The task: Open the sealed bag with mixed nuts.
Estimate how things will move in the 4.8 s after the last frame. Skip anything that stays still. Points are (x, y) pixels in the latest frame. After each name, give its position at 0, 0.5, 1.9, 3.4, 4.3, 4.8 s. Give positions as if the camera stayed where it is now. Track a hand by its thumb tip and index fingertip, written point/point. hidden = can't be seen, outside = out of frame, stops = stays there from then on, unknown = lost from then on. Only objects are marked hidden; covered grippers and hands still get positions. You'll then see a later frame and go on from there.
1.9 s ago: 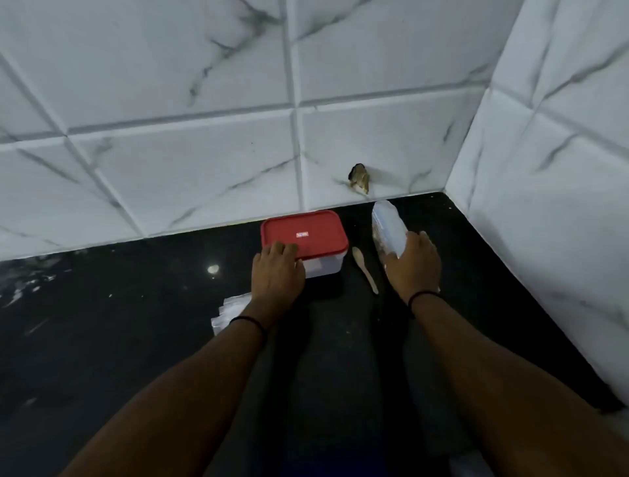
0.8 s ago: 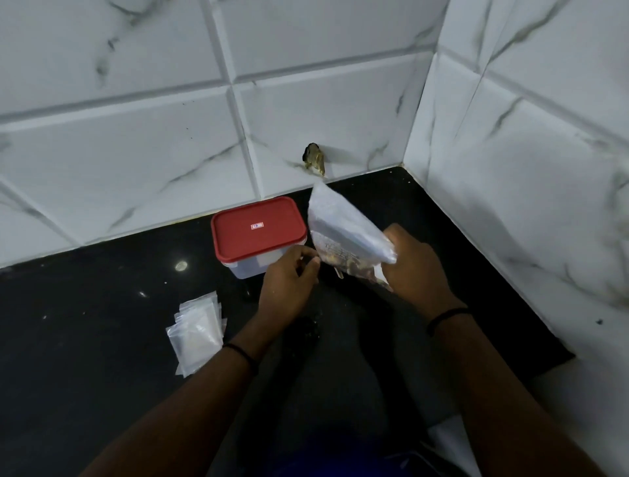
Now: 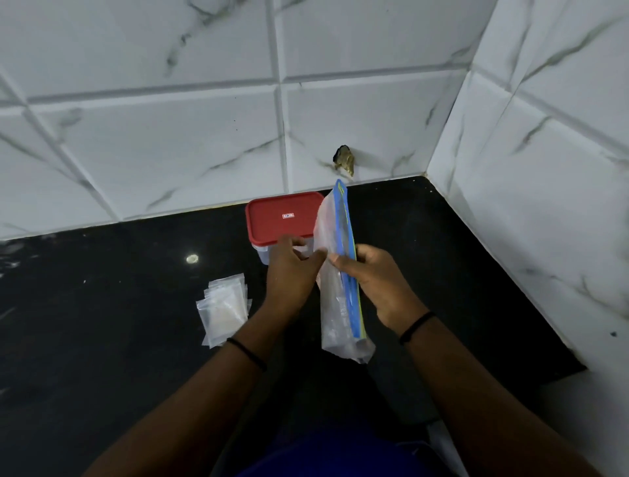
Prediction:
large blue-zip bag of mixed nuts: (340, 275) (337, 275) (325, 276) (322, 272) (323, 281) (321, 277)
left hand: (321, 247)/(310, 244) (312, 237)/(314, 249) (312, 209)/(306, 227) (264, 255)/(279, 248) (301, 201)/(281, 220) (288, 237)/(286, 245)
right hand: (331, 255)/(330, 259) (337, 247)/(329, 248) (382, 263)/(379, 278) (380, 242)/(367, 239) (358, 245)/(372, 254) (335, 236)/(350, 238)

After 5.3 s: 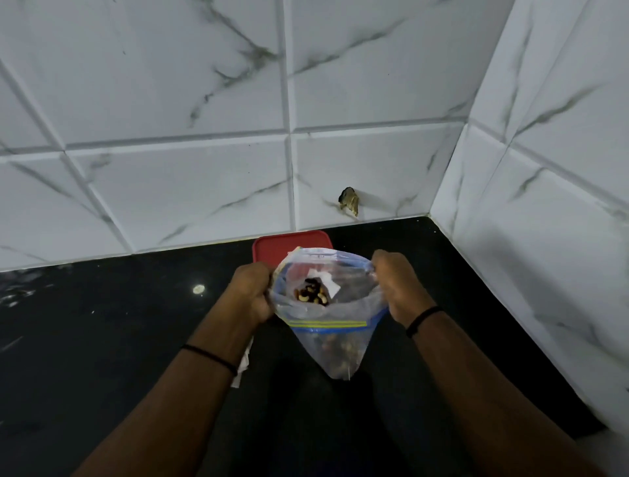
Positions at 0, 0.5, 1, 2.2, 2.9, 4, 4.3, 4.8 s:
large blue-zip bag of mixed nuts: (328, 307) (334, 335) (348, 318) (336, 312) (330, 331) (343, 316) (344, 323) (343, 337)
left hand: (272, 283)/(286, 279) (318, 282)/(307, 302) (313, 257)/(294, 274) (299, 275)/(293, 280) (297, 287)/(288, 300) (288, 287)/(300, 289) (312, 273)/(311, 287) (297, 271)/(282, 290)
right hand: (375, 261)/(367, 275) (373, 280)/(376, 301) (382, 304)/(385, 329) (400, 297)/(395, 314) (338, 301)/(350, 305) (379, 285)/(382, 289) (399, 302)/(402, 304) (381, 277)/(381, 284)

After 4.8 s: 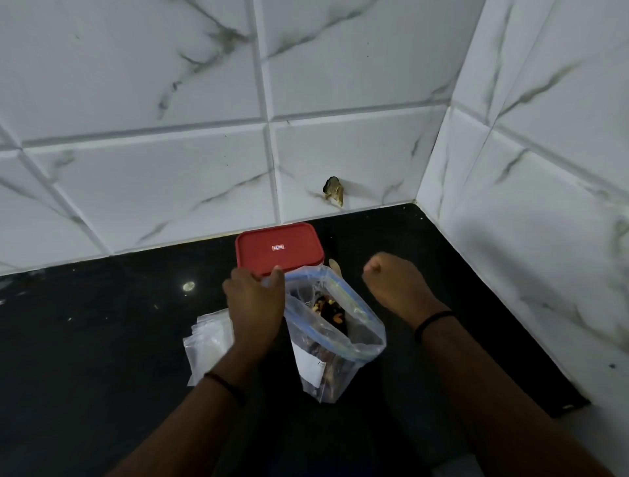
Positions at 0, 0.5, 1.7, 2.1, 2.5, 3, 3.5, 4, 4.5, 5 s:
large blue-zip bag of mixed nuts: (330, 330) (329, 332) (319, 321) (325, 313) (321, 306) (329, 323) (331, 311) (332, 310) (330, 308) (330, 319)
left hand: (280, 265)/(266, 286) (323, 328)/(321, 329) (257, 296)/(271, 293) (276, 280)/(281, 288) (270, 256)/(273, 271) (303, 255)/(302, 266) (311, 300)/(318, 308) (312, 294)/(319, 289) (286, 275)/(287, 278) (306, 256)/(306, 274)
right hand: (367, 268)/(368, 275) (314, 276)/(318, 275) (373, 308)/(361, 308) (372, 288)/(371, 297) (363, 280)/(359, 292) (319, 290)/(335, 298) (337, 288)/(333, 288) (344, 262)/(343, 275) (371, 278)/(366, 289) (365, 299)/(372, 301)

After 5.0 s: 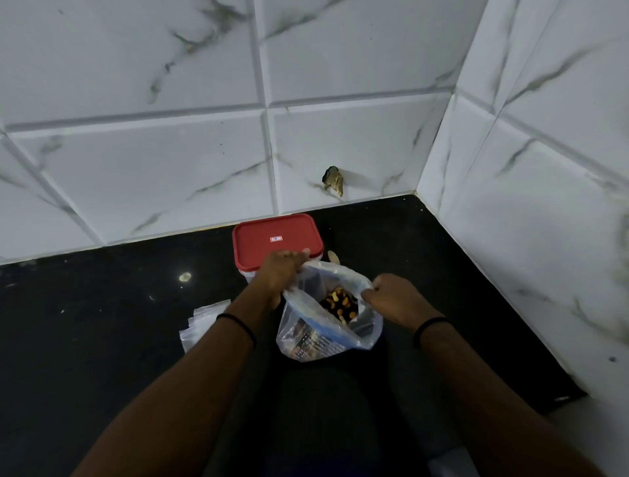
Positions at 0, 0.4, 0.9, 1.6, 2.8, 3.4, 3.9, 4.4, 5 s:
large blue-zip bag of mixed nuts: (329, 312) (326, 313) (324, 303) (318, 300) (323, 318) (322, 308) (317, 330) (315, 338) (324, 329)
left hand: (305, 248)/(306, 266) (291, 273)/(280, 288) (295, 294)/(289, 299) (266, 277)/(270, 278) (301, 304)/(299, 303) (281, 290)/(284, 290) (293, 271)/(296, 294) (301, 286)/(263, 292) (320, 340)/(286, 334)
right hand: (365, 292)/(372, 293) (345, 276)/(350, 279) (356, 279)/(354, 279) (373, 288)/(359, 296) (326, 283)/(337, 298) (359, 293)/(356, 297) (363, 326)/(363, 340) (327, 296)/(335, 299) (354, 285)/(363, 289)

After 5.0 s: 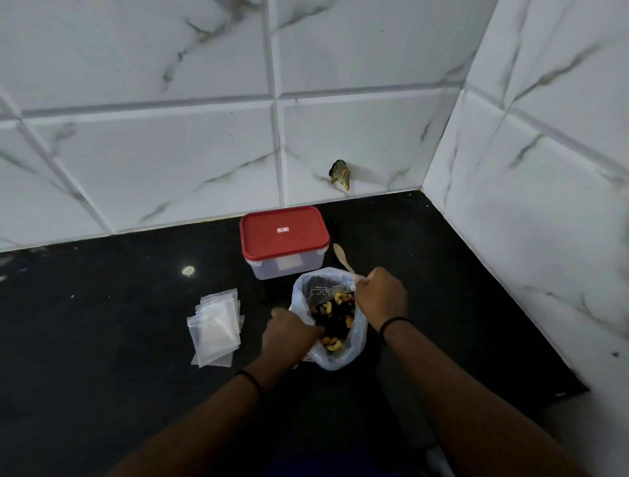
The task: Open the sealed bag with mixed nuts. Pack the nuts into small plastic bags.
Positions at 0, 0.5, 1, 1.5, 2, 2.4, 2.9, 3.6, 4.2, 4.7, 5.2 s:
large blue-zip bag of mixed nuts: (329, 318) (318, 302) (319, 294) (325, 302) (336, 311) (332, 312) (339, 304) (349, 304) stops
small clear plastic bag: hidden hidden hidden hidden hidden hidden hidden (221, 322) (218, 324) (233, 333) (250, 294)
left hand: (325, 329)/(292, 323) (291, 291)/(284, 299) (269, 277)/(282, 272) (283, 270)/(287, 277) (299, 257)/(302, 264) (316, 285)/(290, 297) (319, 297)/(305, 288) (195, 299)/(196, 301) (185, 307)/(182, 309) (211, 322)/(204, 318) (228, 285)/(231, 298)
right hand: (360, 276)/(368, 281) (346, 285)/(347, 287) (366, 287)/(356, 292) (370, 292)/(363, 305) (372, 321)/(377, 339) (337, 285)/(348, 298) (360, 282)/(363, 287) (257, 304)/(265, 313) (236, 313)/(245, 324) (253, 315)/(251, 323) (267, 294)/(269, 296)

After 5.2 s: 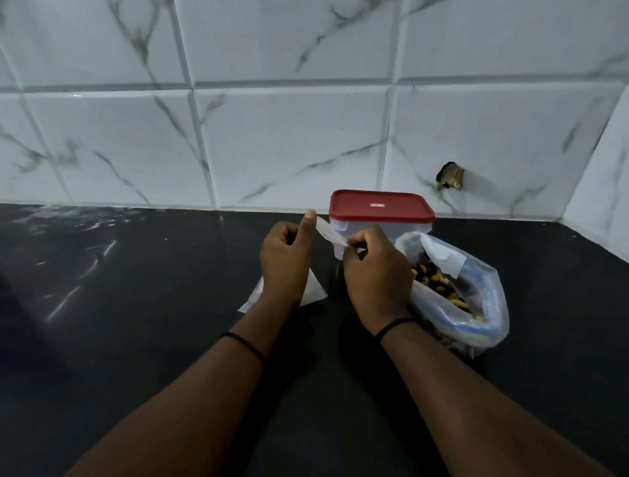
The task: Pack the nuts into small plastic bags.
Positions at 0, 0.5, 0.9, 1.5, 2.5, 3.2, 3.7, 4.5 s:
small clear plastic bag: (330, 234) (322, 245) (340, 254) (352, 249) (380, 254) (369, 242) (390, 246) (386, 259)
small wooden spoon: hidden hidden hidden hidden (466, 242) (400, 221) (423, 227) (422, 230)
left hand: (308, 214)/(306, 243) (321, 240)/(319, 251) (323, 250)/(318, 258) (337, 254)/(334, 272) (379, 258)/(374, 274) (365, 251)/(356, 269) (385, 250)/(369, 262) (396, 283)/(379, 239)
right hand: (349, 244)/(351, 244) (331, 243)/(333, 237) (364, 242)/(363, 251) (379, 226)/(368, 236) (454, 251)/(471, 262) (406, 239)/(388, 234) (422, 232)/(424, 237) (407, 240)/(410, 257)

